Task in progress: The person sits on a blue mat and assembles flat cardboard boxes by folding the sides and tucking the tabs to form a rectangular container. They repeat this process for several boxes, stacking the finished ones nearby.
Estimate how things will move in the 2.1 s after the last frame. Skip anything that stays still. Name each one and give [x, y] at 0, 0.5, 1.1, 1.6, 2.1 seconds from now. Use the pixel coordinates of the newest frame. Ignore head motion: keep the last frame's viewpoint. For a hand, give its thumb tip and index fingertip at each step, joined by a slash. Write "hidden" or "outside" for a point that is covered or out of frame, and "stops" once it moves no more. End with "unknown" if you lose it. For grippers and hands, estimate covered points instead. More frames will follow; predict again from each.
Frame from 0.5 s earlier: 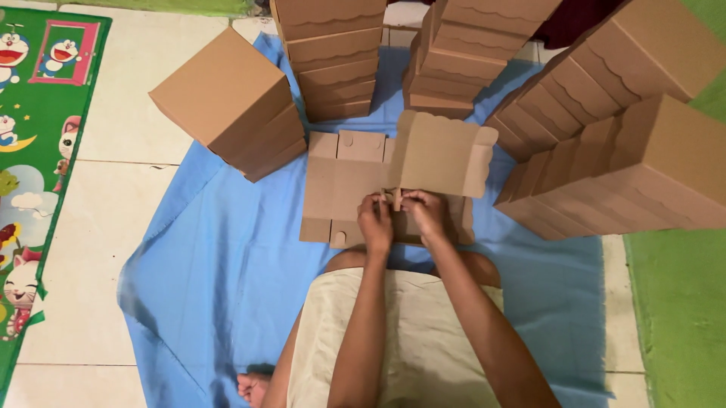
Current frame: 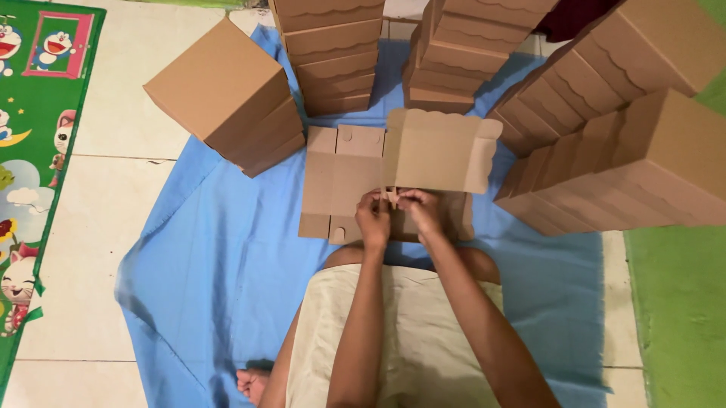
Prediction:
partly folded brown cardboard box: [434, 173] [426, 173] [423, 176] [415, 176] [411, 176]
left hand: [385, 194]/[383, 198] [394, 197]/[383, 200] [387, 196]/[383, 199] [379, 203]/[378, 201] [368, 196]/[368, 189]
right hand: [397, 200]/[400, 196] [392, 197]/[394, 191] [391, 201]/[392, 197] [410, 195]/[409, 191] [462, 148]/[478, 139]

